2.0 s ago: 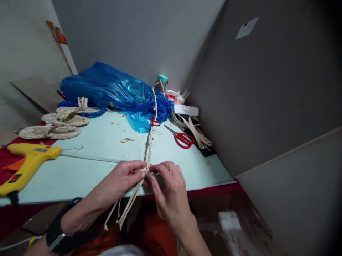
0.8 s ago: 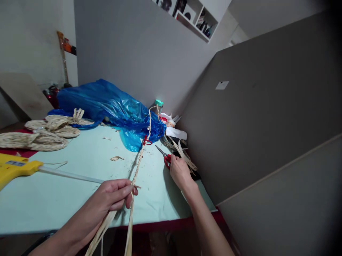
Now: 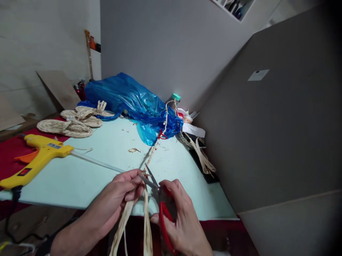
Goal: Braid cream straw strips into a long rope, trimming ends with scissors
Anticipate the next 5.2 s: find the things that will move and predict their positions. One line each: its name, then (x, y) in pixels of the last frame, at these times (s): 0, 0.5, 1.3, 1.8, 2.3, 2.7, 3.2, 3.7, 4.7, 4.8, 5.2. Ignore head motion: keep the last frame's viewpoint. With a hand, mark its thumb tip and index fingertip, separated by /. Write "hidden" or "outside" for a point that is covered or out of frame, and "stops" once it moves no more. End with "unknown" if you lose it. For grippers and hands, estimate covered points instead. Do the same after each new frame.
braided cream straw rope: (151, 154) (152, 156) (153, 157) (154, 160) (155, 162) (157, 163) stops
red-handled scissors: (161, 199) (155, 198) (186, 165) stops
left hand: (147, 183)/(146, 182) (148, 184)/(147, 181) (149, 185)/(155, 183) (150, 187)/(150, 176) (146, 186)/(148, 186) (144, 195)/(146, 202) (154, 202)/(150, 210) (157, 187)/(157, 192) stops
right hand: (155, 212)/(158, 188) (151, 204)/(152, 185) (170, 174)/(165, 170) (148, 184)/(146, 201) (150, 184)/(145, 201) (152, 185)/(143, 194) (157, 186)/(147, 193) (156, 195)/(146, 195) (162, 221)/(159, 202) (153, 229)/(150, 210) (152, 223)/(154, 207)

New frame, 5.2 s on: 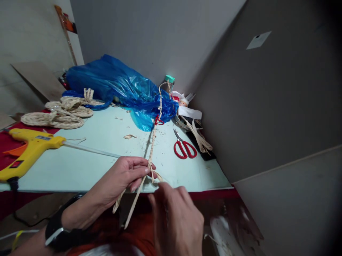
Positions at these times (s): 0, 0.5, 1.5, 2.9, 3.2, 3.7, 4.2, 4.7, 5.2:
braided cream straw rope: (152, 146) (152, 145) (147, 142) (147, 141) (146, 141) (146, 142) (149, 144) (151, 143) (153, 143)
red-handled scissors: (183, 146) (183, 146) (182, 142) (158, 179) (185, 154) (187, 150) stops
left hand: (154, 168)/(155, 172) (153, 168)/(153, 175) (148, 164)/(147, 174) (146, 164)/(147, 170) (146, 163)/(144, 171) (145, 165)/(148, 166) (146, 170)/(145, 163) (138, 173)/(140, 181) (141, 193)/(149, 195)
right hand: (151, 197)/(151, 184) (160, 179)/(155, 180) (183, 148)/(186, 142) (162, 183)/(154, 167) (183, 158)/(182, 148) (145, 165)/(139, 160) (146, 169)/(146, 179) (146, 169)/(146, 178) (149, 167)/(147, 175)

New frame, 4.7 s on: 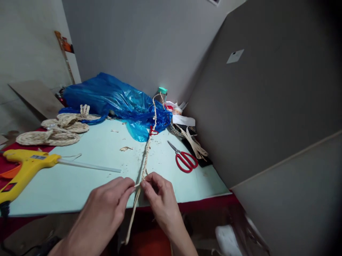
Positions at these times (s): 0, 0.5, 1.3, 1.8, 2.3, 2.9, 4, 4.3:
braided cream straw rope: (147, 154) (149, 154) (151, 151) (150, 153) (150, 154) (149, 157) (153, 160) (154, 158)
left hand: (135, 185)/(138, 194) (139, 207)/(147, 208) (150, 183)/(149, 188) unknown
right hand: (143, 180)/(143, 190) (146, 178)/(144, 186) (150, 192)/(145, 191) unknown

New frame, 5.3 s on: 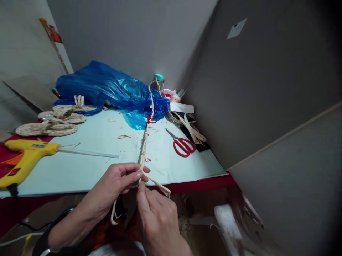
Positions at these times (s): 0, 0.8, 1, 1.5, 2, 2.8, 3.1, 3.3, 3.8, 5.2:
braided cream straw rope: (145, 144) (141, 141) (140, 141) (142, 137) (144, 136) (150, 135) (157, 127) (158, 123) (155, 103) (155, 103)
red cord tie: (151, 119) (151, 119) (151, 119) (151, 119) (151, 119) (152, 120) (153, 120) (154, 117) (158, 105) (153, 110)
left hand: (147, 171)/(149, 170) (138, 169)/(140, 170) (137, 169)/(139, 171) (141, 168)/(142, 173) (143, 167)/(141, 174) (148, 167)/(144, 176) (149, 153)/(145, 165) (149, 144)/(145, 157) (149, 116)/(147, 121) (155, 120)/(153, 125)
right hand: (144, 201)/(135, 181) (143, 164)/(136, 158) (149, 173)/(142, 174) (162, 169)/(157, 169) (166, 165)/(159, 163) (152, 122)/(154, 119) (152, 119)/(152, 118) (152, 120)/(153, 120) (156, 109)/(158, 109) (155, 114)/(155, 112)

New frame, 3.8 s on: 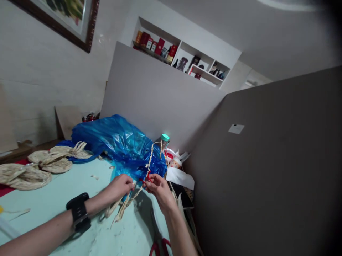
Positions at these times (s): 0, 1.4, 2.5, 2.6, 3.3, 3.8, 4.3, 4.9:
braided cream straw rope: (148, 171) (149, 170) (149, 178) (150, 181) (147, 174) (150, 180) (146, 177) (149, 173)
red cord tie: (149, 178) (142, 181) (145, 181) (146, 182) (144, 178) (138, 191) (138, 187) (142, 178)
left hand: (136, 186)/(131, 193) (141, 195)/(136, 200) (143, 196)/(139, 200) (143, 195)/(140, 199) (142, 194)/(138, 197) (142, 196)/(138, 196) (143, 193)/(139, 193) (142, 192)/(136, 195)
right hand: (144, 183)/(148, 180) (143, 186)/(143, 184) (142, 187)/(144, 190) (143, 188)/(145, 190) (141, 188)/(145, 184) (142, 187)/(144, 184) (141, 187)/(146, 180) (143, 187)/(141, 186)

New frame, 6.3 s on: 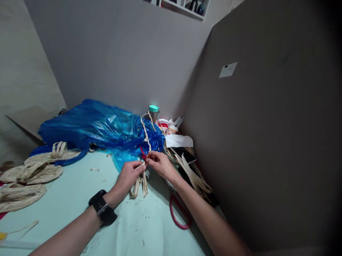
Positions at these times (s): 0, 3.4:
right hand: (147, 160)/(146, 162) (147, 168)/(146, 160)

